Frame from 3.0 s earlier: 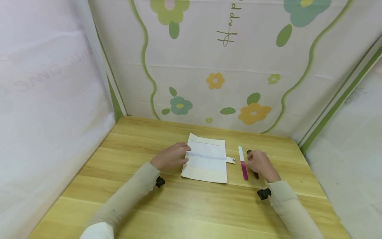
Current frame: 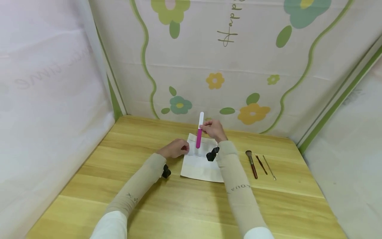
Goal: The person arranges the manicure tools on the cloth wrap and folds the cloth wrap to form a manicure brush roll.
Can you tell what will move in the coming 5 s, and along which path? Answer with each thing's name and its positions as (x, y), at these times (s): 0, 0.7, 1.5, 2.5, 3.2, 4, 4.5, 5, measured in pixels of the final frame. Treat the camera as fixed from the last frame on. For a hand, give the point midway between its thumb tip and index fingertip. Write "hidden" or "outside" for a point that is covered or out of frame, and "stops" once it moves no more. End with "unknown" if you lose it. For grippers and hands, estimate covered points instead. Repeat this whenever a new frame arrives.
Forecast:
pink and white nail file: (200, 130) (197, 133) (194, 143) (192, 151) (191, 152) (190, 156) (190, 156) (190, 160)
right hand: (201, 128) (199, 131) (196, 140) (194, 148) (194, 137) (191, 142) (191, 143) (218, 146)

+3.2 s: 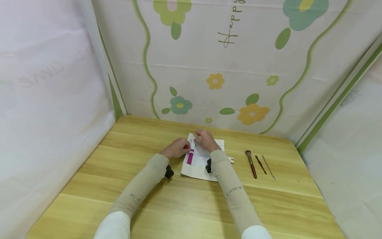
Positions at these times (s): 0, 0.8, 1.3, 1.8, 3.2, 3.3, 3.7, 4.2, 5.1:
large fluffy brush: (251, 164) (251, 164) (251, 164) (251, 164) (251, 163) (252, 163) (250, 161) (235, 149) (201, 137)
left hand: (190, 152) (188, 152) (187, 153) (193, 154) stops
right hand: (194, 136) (192, 142) (191, 143) (218, 146) (252, 163) (252, 163) (251, 161) (234, 150) (200, 136)

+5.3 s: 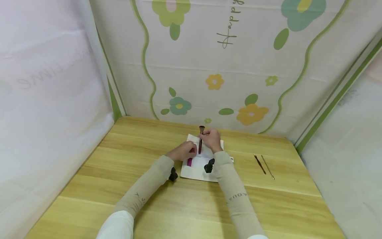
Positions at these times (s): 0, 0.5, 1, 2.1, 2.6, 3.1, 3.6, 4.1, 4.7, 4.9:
large fluffy brush: (201, 139) (200, 149) (199, 153) (199, 156) (200, 157) (200, 161) stops
left hand: (195, 155) (196, 155) (195, 155) (195, 154) (196, 154) (198, 155) (203, 156) stops
right hand: (200, 136) (201, 147) (202, 148) (201, 150) (201, 153) (210, 152) (247, 154) (258, 162) stops

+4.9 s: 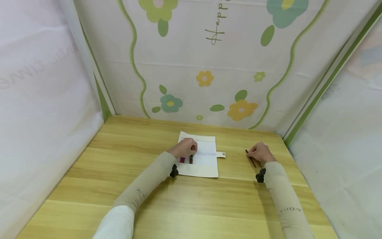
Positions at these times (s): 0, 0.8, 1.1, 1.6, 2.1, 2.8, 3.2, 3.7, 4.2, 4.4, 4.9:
thin dark red brush: (251, 158) (221, 146) (208, 142) (199, 142) (199, 146) (198, 152) (198, 152) (199, 154) (198, 155) (197, 155) (197, 159)
right hand: (250, 157) (220, 144) (206, 140) (199, 137) (199, 143) (199, 150) (201, 147) (199, 147) (201, 149) (201, 150) (220, 145)

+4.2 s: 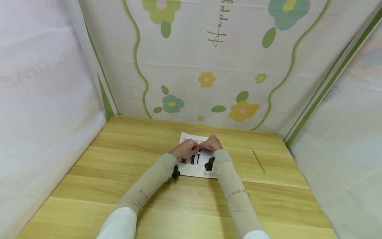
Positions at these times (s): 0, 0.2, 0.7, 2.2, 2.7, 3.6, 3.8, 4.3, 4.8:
metal cuticle pusher: (259, 162) (259, 162) hidden (258, 159) (256, 158) (229, 151) (222, 147) (210, 142) (206, 145)
right hand: (202, 149) (202, 150) (221, 145) (257, 158) (258, 155) (229, 145) (221, 142) (211, 134) (207, 137)

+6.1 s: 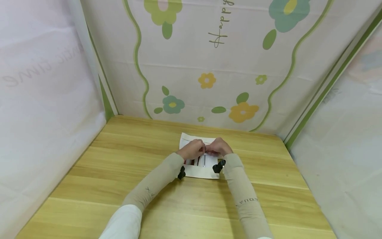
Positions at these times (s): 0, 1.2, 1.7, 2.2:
left hand: (205, 154) (182, 135) (182, 135) (178, 136)
right hand: (206, 152) (221, 179) (220, 179) (224, 173)

